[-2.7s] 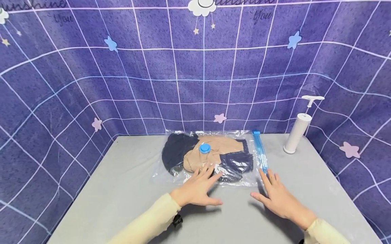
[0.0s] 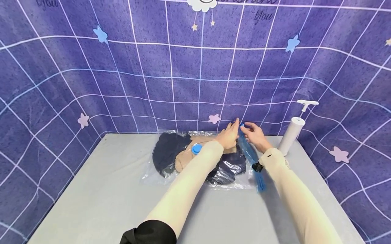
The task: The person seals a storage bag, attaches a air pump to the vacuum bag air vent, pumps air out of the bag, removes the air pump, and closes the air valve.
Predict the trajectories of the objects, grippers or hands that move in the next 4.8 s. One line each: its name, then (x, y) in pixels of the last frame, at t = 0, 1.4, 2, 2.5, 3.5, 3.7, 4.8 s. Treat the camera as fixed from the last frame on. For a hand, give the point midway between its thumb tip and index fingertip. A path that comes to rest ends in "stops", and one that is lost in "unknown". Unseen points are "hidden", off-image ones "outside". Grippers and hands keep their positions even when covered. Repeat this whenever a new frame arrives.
small blue zipper slider clip: (244, 127) (242, 130) (242, 131) (245, 136) (246, 144) (249, 147) (257, 160)
left hand: (235, 129) (233, 129) (231, 128) (232, 129) (231, 136) (231, 135) (230, 128)
right hand: (239, 124) (237, 130) (236, 133) (238, 137) (239, 148) (241, 150) (250, 163)

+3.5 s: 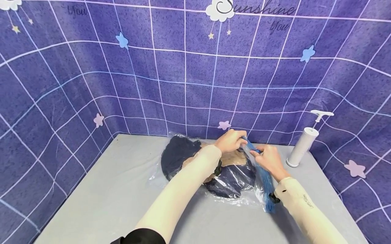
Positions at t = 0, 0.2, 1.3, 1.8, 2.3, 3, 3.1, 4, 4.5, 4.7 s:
small blue zipper slider clip: (257, 151) (260, 155) (267, 168) (268, 174) (269, 179) (269, 186) (270, 189) (269, 191) (271, 197) (271, 197)
left hand: (242, 143) (242, 141) (241, 134) (238, 134) (238, 133) (240, 129) (237, 128) (236, 130) (238, 132) (238, 133)
right hand: (249, 155) (251, 157) (260, 171) (261, 178) (261, 182) (261, 190) (262, 193) (261, 187) (260, 180) (260, 180)

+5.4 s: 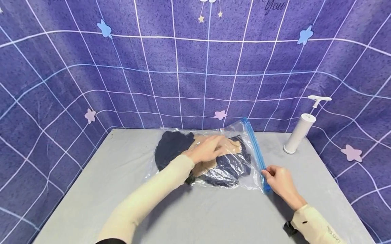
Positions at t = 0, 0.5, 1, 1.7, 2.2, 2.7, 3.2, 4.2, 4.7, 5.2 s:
clear vacuum storage bag with clothes: (208, 158) (208, 158) (208, 158) (216, 168) stops
round blue valve cap: hidden (200, 154) (200, 154) (200, 154) (200, 154) (205, 159) stops
left hand: (220, 143) (186, 156) (179, 157) (188, 168) (189, 170) stops
right hand: (259, 172) (255, 159) (226, 156) (236, 173) (225, 164) (201, 157) (204, 161) stops

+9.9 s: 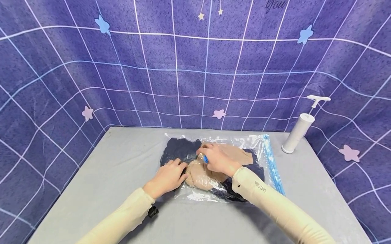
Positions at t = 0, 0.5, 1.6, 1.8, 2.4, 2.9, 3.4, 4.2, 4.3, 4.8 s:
round blue valve cap: (206, 159) (207, 157) (208, 156) (208, 155) (240, 155) (306, 162) (303, 166) stops
left hand: (184, 171) (183, 171) (184, 170) (184, 170) (184, 170) (184, 170) (183, 171) (190, 177) (192, 177) (188, 178)
right hand: (198, 158) (200, 155) (202, 152) (202, 155) (236, 158) (299, 162) (298, 165) (299, 171) (295, 168) (265, 172)

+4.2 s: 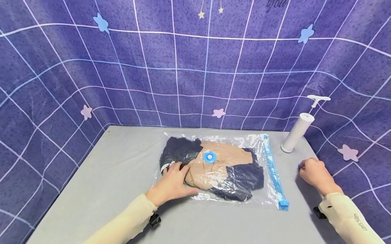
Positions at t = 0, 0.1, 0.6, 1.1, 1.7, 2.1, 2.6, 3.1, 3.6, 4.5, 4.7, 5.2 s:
white hand air pump: (298, 131) (298, 131) (298, 131) (298, 131) (298, 131) (298, 131) (298, 131) (290, 126) (264, 110) (215, 137) stops
right hand: (299, 170) (294, 167) (264, 171) (249, 177) (257, 165) (306, 121) (303, 122) (291, 118) (265, 102) (214, 127) stops

